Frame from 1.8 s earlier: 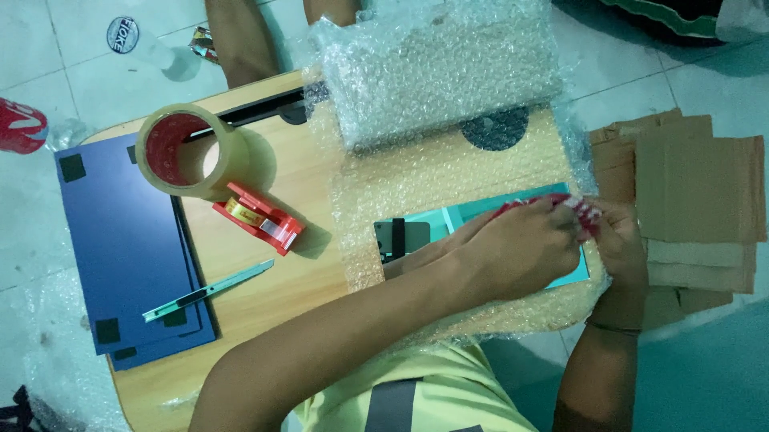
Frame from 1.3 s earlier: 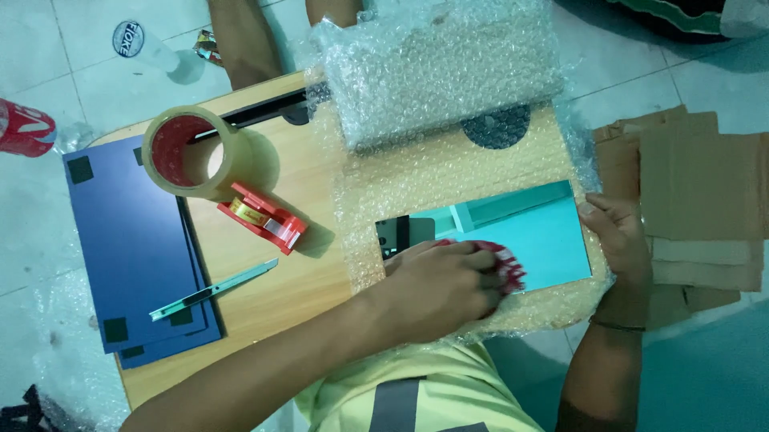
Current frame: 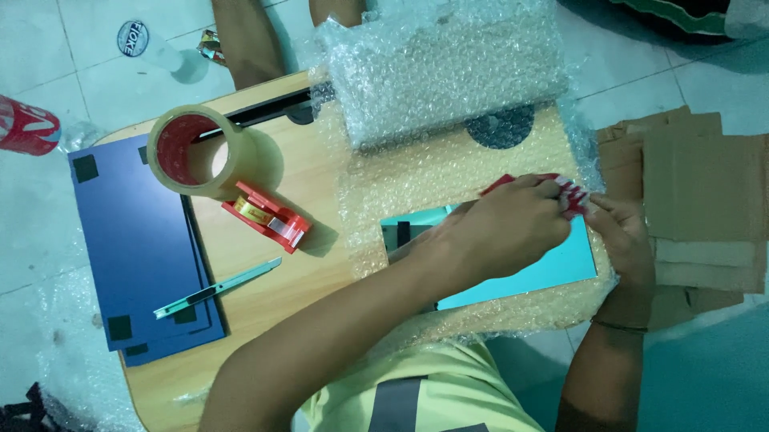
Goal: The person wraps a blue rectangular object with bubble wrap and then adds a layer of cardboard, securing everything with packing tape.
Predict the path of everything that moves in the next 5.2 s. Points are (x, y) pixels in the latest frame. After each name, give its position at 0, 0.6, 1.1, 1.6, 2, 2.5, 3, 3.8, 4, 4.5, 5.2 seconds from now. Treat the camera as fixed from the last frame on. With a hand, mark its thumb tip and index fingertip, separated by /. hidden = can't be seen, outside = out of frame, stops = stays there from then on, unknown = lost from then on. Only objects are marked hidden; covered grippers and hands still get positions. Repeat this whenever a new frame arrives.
red and white checked cloth: (560, 194) (495, 254) (415, 271) (436, 212) (523, 186) (566, 188) (489, 253) (384, 307) (346, 287) (295, 149) (272, 164)
rectangular mirror with blue back: (493, 266) (493, 266) (493, 266) (493, 266) (493, 266) (493, 266) (493, 266) (493, 266) (493, 266) (493, 266) (470, 262)
clear bubble wrap sheet: (457, 187) (453, 187) (455, 187) (469, 184) (451, 186) (454, 182) (459, 185) (465, 186) (460, 184) (454, 182) (441, 194)
left hand: (547, 230)/(541, 240) (487, 297)/(492, 296) (411, 316)/(428, 299) (437, 247)/(457, 228) (525, 236)/(519, 250) (555, 235)/(550, 247) (477, 290)/(487, 287) (356, 329)/(363, 338) (294, 307)/(352, 308) (263, 181)/(279, 180) (423, 342)/(416, 243)
right hand: (586, 206)/(568, 214) (584, 210)/(568, 222) (583, 207)/(575, 225) (587, 207)/(582, 229) (583, 206)/(577, 230) (588, 212)/(587, 234) (583, 210)/(576, 225) (587, 213)/(577, 225) (584, 212)/(573, 225) (585, 214)/(595, 184) (537, 311)/(514, 206)

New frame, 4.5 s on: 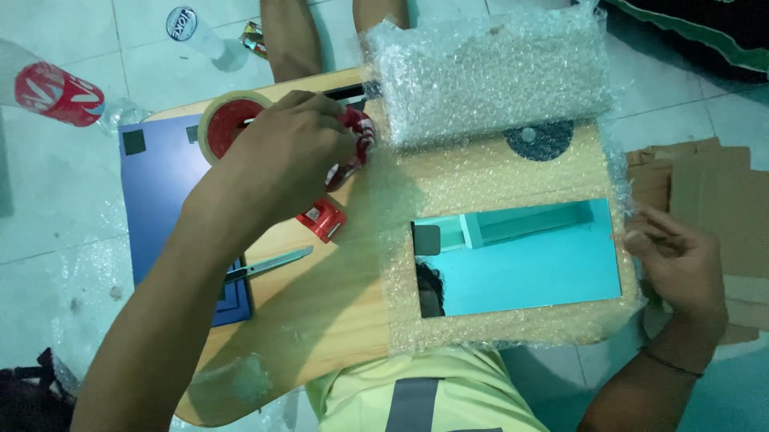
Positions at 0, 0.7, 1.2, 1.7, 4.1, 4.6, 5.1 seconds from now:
red and white checked cloth: (353, 142) (326, 151) stops
rectangular mirror with blue back: (517, 258) (516, 269) (515, 273) (512, 275) (550, 264) (523, 275) (509, 268)
left hand: (316, 171)/(331, 171) (457, 344)/(459, 245) (447, 334)/(454, 239) (451, 341)/(453, 249) (472, 363)/(476, 230) (469, 364)/(463, 249) (466, 338)/(466, 245)
right hand: (623, 234)/(635, 205) (570, 326)/(556, 219) (583, 322)/(559, 224) (579, 332)/(560, 220) (753, 316)/(718, 193) (631, 265)/(595, 205) (591, 327)/(577, 202)

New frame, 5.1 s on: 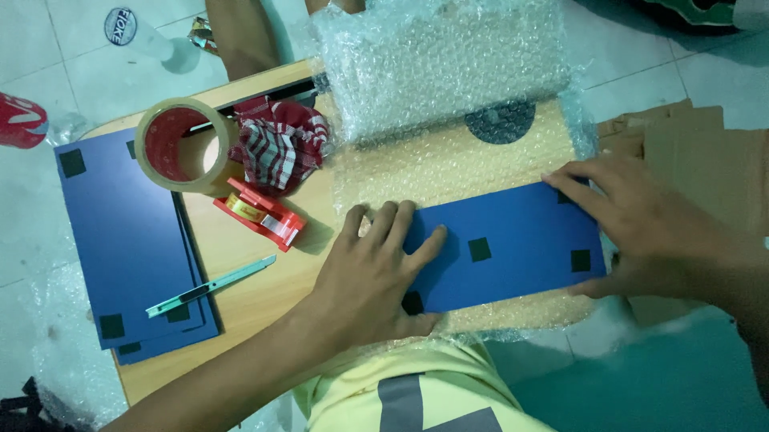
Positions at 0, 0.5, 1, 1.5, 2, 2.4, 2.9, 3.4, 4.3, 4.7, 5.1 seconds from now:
red and white checked cloth: (279, 144) (279, 144) (279, 144) (279, 144) (279, 144) (292, 127) (315, 123) (454, 221) (493, 223) (445, 269) (445, 218)
rectangular mirror with blue back: (481, 250) (482, 250) (482, 250) (478, 250) (478, 251) (490, 248) (493, 253) (499, 249) (494, 249) (497, 248) (500, 246)
left hand: (445, 324)/(437, 229) (445, 321)/(437, 231) (445, 322)/(435, 232) (441, 322)/(437, 229) (431, 323)/(433, 229) (306, 187)/(309, 154) (309, 118)/(285, 149) (481, 276)/(493, 255) (490, 285)/(522, 270) (420, 313)/(456, 331) (447, 260)/(482, 255)
right hand: (571, 300)/(549, 175) (569, 308)/(549, 189) (562, 306)/(541, 196) (562, 296)/(544, 189) (568, 300)/(544, 192) (568, 280)/(558, 173) (564, 214)/(567, 178) (567, 232)/(565, 174) (555, 220)/(558, 173) (560, 223)/(559, 172) (562, 203)/(557, 170)

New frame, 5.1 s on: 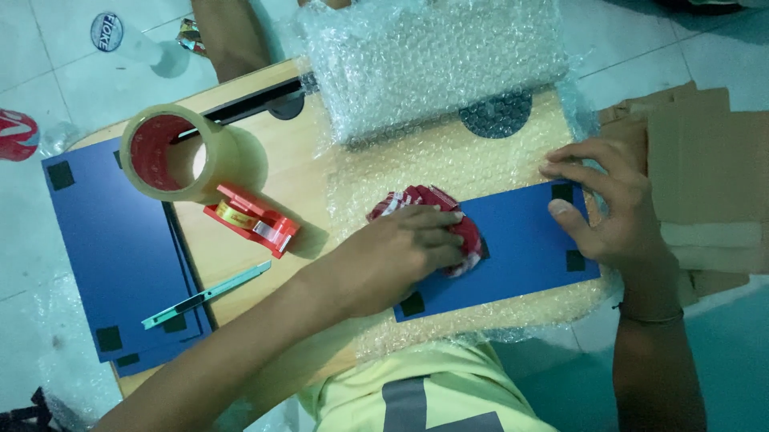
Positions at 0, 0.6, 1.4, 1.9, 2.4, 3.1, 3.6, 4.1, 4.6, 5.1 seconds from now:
red and white checked cloth: (433, 222) (391, 291) (546, 252) (531, 215) (504, 272) (447, 260) (376, 262) (356, 266) (431, 199) (409, 280)
rectangular mirror with blue back: (487, 250) (484, 252) (488, 238) (488, 238) (488, 238) (484, 249) (462, 246) (450, 244) (459, 241) (459, 241)
clear bubble wrap sheet: (457, 175) (457, 175) (457, 175) (457, 175) (457, 175) (457, 175) (450, 173) (437, 173) stops
left hand: (434, 266)/(470, 259) (390, 312)/(407, 320) (514, 291)/(534, 307) (584, 269)/(596, 264) (494, 324)/(503, 331) (450, 307)/(474, 292) (374, 297)/(408, 290) (354, 300)/(386, 289) (445, 261)/(479, 225) (414, 340)/(442, 340)
right hand: (550, 203)/(544, 169) (558, 192)/(547, 170) (598, 168)/(589, 130) (591, 172)/(592, 130) (592, 169)/(593, 127) (518, 213)/(517, 151) (501, 205)/(502, 149) (490, 206)/(493, 148) (570, 161)/(597, 111) (560, 161)/(579, 111)

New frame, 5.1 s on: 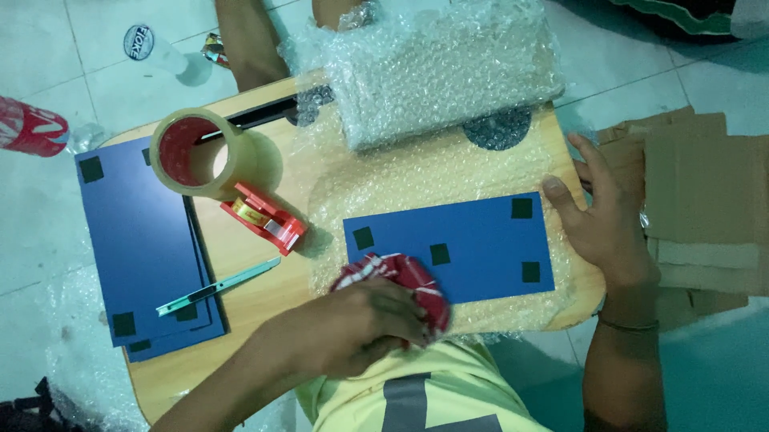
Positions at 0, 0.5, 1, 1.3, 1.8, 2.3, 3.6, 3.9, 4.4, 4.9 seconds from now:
red and white checked cloth: (401, 288) (403, 233) (502, 258) (467, 236) (500, 257) (470, 234) (510, 262) (445, 284) (364, 297) (162, 242)
left hand: (403, 346)/(430, 347) (418, 273)/(437, 249) (503, 311)/(530, 295) (463, 282)/(499, 255) (499, 309)/(533, 282) (476, 294)/(500, 248) (508, 328)/(539, 294) (445, 337)/(472, 330) (365, 350)/(401, 331) (126, 259)/(155, 252)
right hand: (549, 180)/(569, 133) (552, 176)/(571, 132) (552, 179)/(571, 135) (553, 176)/(571, 133) (551, 175)/(569, 134) (552, 177)/(571, 133) (551, 180)/(571, 136) (554, 179)/(573, 136) (554, 182)/(573, 137) (568, 182)/(573, 144)

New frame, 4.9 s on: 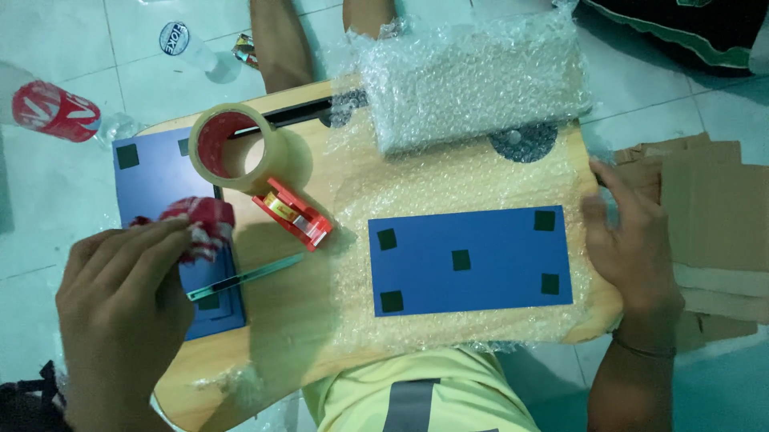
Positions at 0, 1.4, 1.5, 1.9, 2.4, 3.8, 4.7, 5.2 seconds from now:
red and white checked cloth: (195, 228) (193, 259) stops
clear bubble wrap sheet: (457, 190) (448, 200) (448, 201) (446, 202) (442, 200) (432, 202) (438, 202) (439, 201)
left hand: (165, 240)/(193, 235) (359, 306)/(388, 302) (362, 311)/(385, 305) (380, 310)/(382, 309) (367, 308)/(380, 303) (558, 289)/(567, 285) (570, 330)/(561, 318) (560, 328)/(557, 310)
right hand: (588, 195)/(594, 159) (573, 345)/(562, 308) (585, 344)/(564, 313) (597, 341)/(584, 320) (607, 322)/(596, 313) (610, 300)/(593, 295) (607, 293)/(620, 321) (632, 244)/(650, 270)

